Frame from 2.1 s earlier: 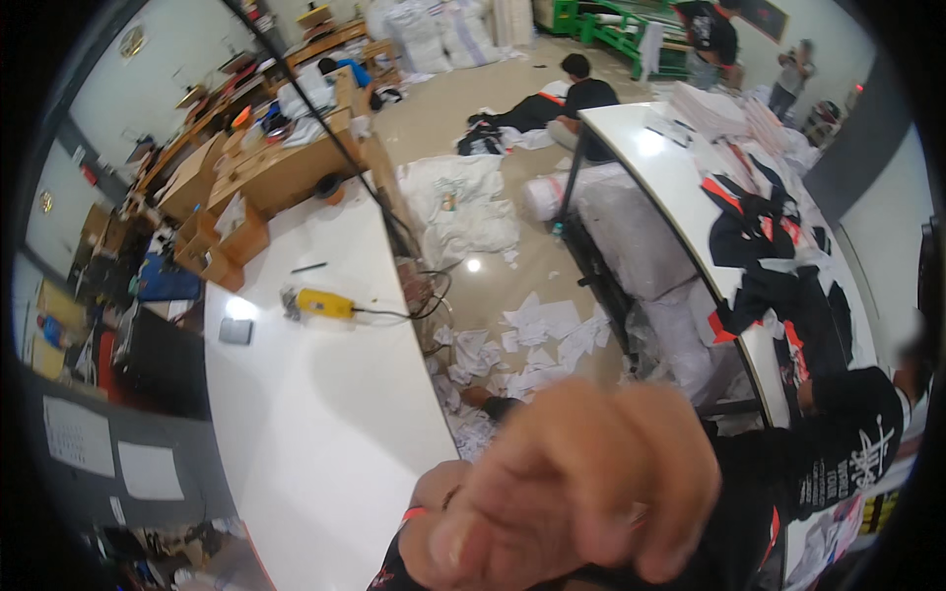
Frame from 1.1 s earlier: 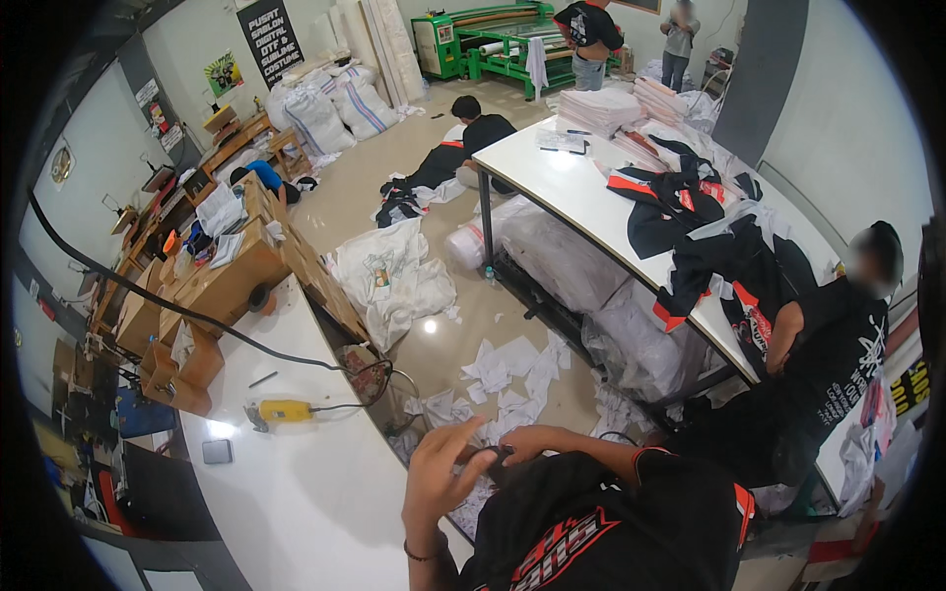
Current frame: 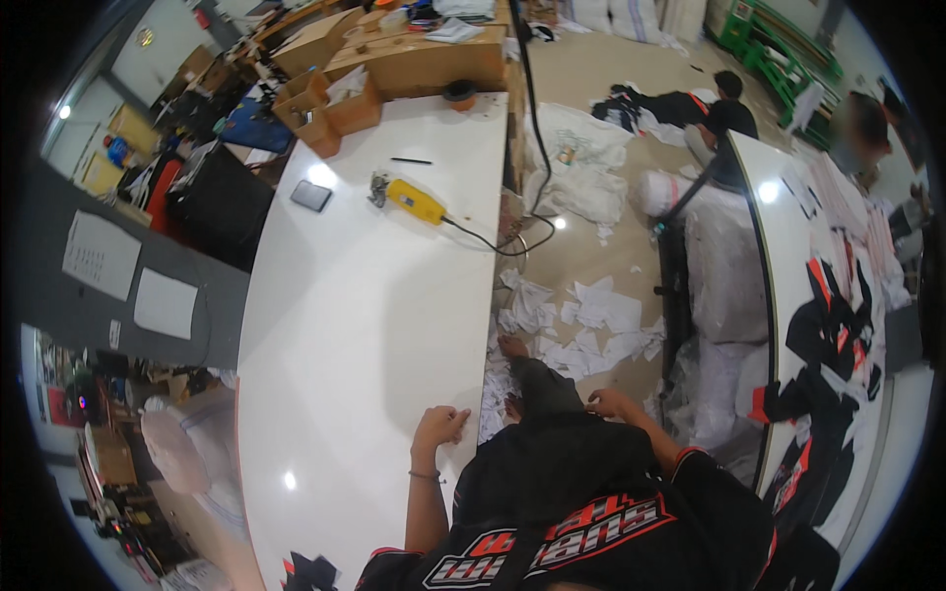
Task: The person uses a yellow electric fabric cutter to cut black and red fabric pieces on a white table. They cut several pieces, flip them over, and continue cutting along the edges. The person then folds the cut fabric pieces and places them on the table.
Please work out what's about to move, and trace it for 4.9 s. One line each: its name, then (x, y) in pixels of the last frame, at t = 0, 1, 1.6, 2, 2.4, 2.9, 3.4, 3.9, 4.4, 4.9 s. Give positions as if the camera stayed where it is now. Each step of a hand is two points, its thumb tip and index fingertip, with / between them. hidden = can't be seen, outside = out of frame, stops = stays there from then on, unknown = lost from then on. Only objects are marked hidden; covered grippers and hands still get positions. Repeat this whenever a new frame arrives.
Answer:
left hand: (472, 412)/(459, 427) (443, 409)/(446, 409) (445, 404)/(447, 407) (447, 408)/(448, 412) (448, 405)/(448, 409) (480, 439)/(487, 439) (473, 428)/(483, 431) (459, 422)/(473, 432) (565, 443)/(568, 447) (583, 434)/(583, 435)
right hand: (584, 409)/(590, 404) (495, 373)/(494, 368) unknown

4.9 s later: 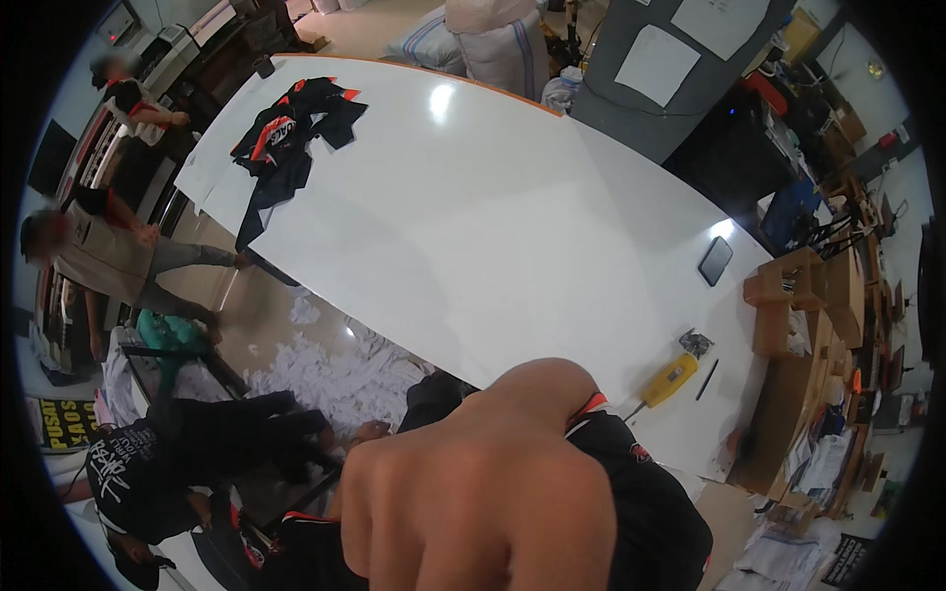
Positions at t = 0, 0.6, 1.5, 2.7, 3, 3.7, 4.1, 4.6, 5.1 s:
pile of black and red fabric pieces: (293, 136) (293, 136) (293, 136) (292, 131) (303, 137) (333, 164) (351, 171) hidden hidden
left hand: (395, 428)/(394, 425) (382, 405)/(379, 406) (303, 195)/(304, 194) (294, 113)/(280, 114) (325, 150)/(313, 138) (294, 139)/(290, 123) (373, 142)/(366, 108) (447, 148)/(453, 116) (468, 132)/(476, 118)
right hand: outside (491, 260)/(453, 286) (493, 424)/(503, 421) (475, 378)/(485, 382) (471, 378)/(480, 384) (430, 383)/(438, 389) (403, 396)/(405, 401) (401, 411)/(396, 413) (486, 428)/(481, 431)

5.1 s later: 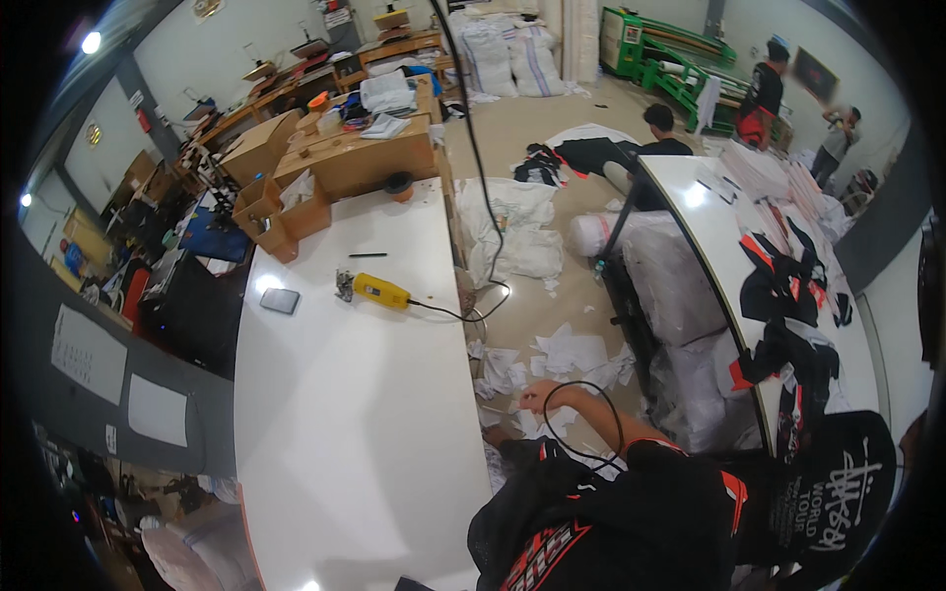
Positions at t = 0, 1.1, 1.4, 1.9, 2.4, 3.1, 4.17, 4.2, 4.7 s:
black jersey panel with red and white stripe: hidden outside outside outside outside outside (328, 541) (329, 540) (331, 522)
left hand: (285, 558)/(272, 556) outside outside outside outside unknown
right hand: (516, 408)/(525, 407) outside (432, 590)/outside outside (194, 584)/(197, 579) (137, 444)/(141, 451) (405, 403)/(399, 403) (406, 404)/(401, 403) (403, 406)/(393, 394)

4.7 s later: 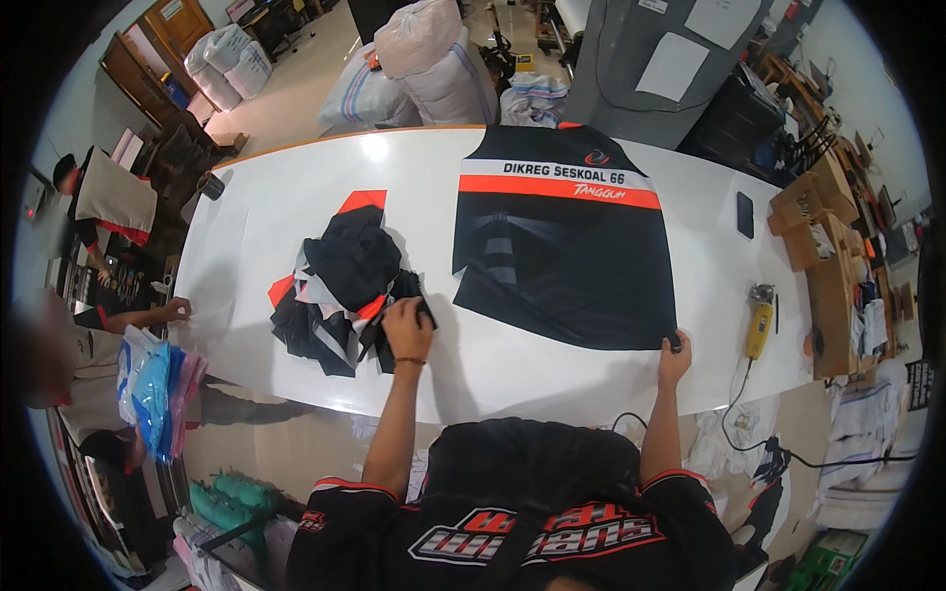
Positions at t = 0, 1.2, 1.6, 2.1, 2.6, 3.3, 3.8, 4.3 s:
black jersey panel with red and white stripe: (565, 239) (562, 273) (562, 278) (558, 289) stops
black sleeve piece with white text: (402, 318) (407, 319) (407, 319) (413, 313) (387, 315) (385, 367) (466, 403) (498, 425)
left hand: (424, 318)/(418, 297) (461, 407)/(463, 401) (466, 404)/(468, 373) (420, 351)/(400, 333) (353, 319)/(355, 318) (344, 327)/(345, 320) (491, 408)/(486, 400) (490, 455)/(487, 446)
right hand: (666, 340)/(676, 332) (665, 386)/(674, 368) (671, 376)/(680, 366) (679, 371)/(682, 364) (675, 368)/(676, 364) (680, 366)/(677, 365) (643, 369)/(640, 363) (516, 415)/(507, 391)

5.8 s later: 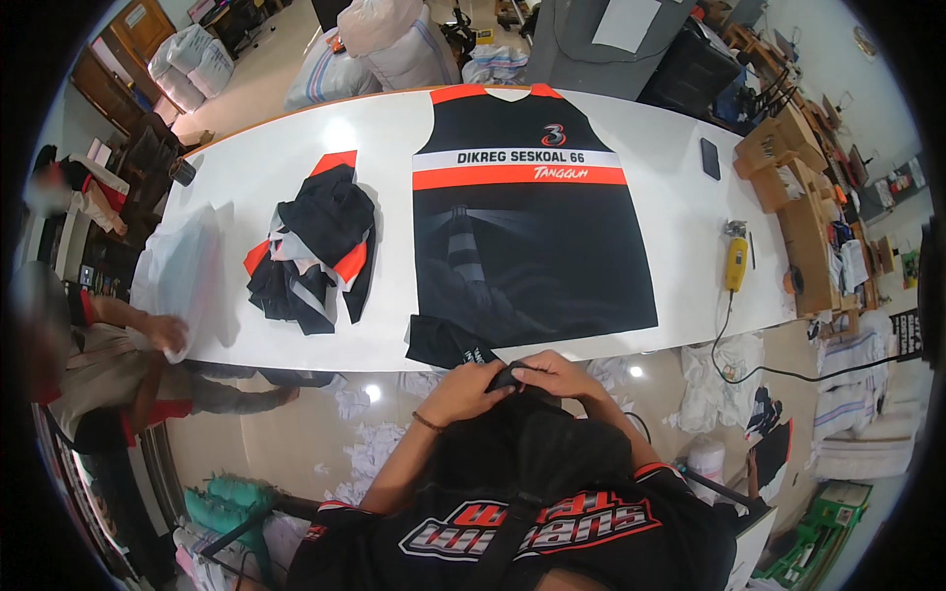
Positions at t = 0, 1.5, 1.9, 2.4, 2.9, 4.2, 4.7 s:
black sleeve piece with white text: (467, 355) (425, 322) (426, 304) (405, 307) (388, 277) (437, 123) (435, 105)
left hand: (512, 396)/(503, 375) (439, 263)/(449, 249) (431, 260)/(446, 257) (426, 259)/(425, 265) (465, 257)/(462, 244) (410, 238)/(402, 227) (336, 218)/(347, 178)
right hand: (515, 374)/(515, 385) (507, 304)/(504, 300) (485, 292)/(484, 261) (502, 244)/(493, 244) (472, 283)/(486, 274) (566, 136)/(550, 166) (595, 126)/(575, 128)

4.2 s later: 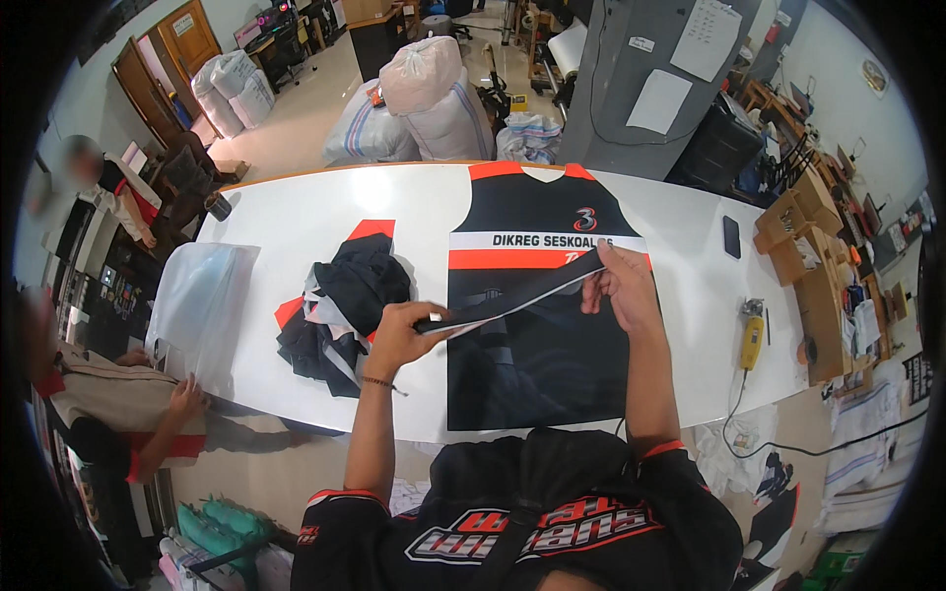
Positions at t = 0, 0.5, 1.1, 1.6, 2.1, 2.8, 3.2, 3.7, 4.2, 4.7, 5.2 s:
black sleeve piece with white text: (517, 295) (504, 249) (513, 319) (508, 317) (504, 302) (504, 302) (504, 302) (504, 302) (504, 302) hidden hidden
black jersey panel with red and white stripe: hidden hidden hidden hidden (367, 315) (409, 319) (457, 357) (457, 318) (470, 293) (503, 306) (510, 314)
left hand: (448, 323)/(441, 312) (377, 296)/(391, 259) (430, 381)/(437, 373) (438, 390)/(436, 373) (376, 331)/(350, 330) (463, 343)/(463, 337) (500, 372)/(495, 360) (332, 233)/(328, 218) (302, 308)/(284, 281) (532, 395)/(521, 394) (561, 420)/(563, 409)
right hand: (604, 241)/(587, 269) (630, 226)/(611, 227) (597, 361)/(597, 372) (603, 372)/(608, 376) (603, 353)/(607, 356) (512, 381)/(505, 342) (511, 372)/(497, 344) (575, 309)/(567, 294) (706, 277)/(695, 252) (578, 395)/(579, 395) (526, 393)/(527, 382)

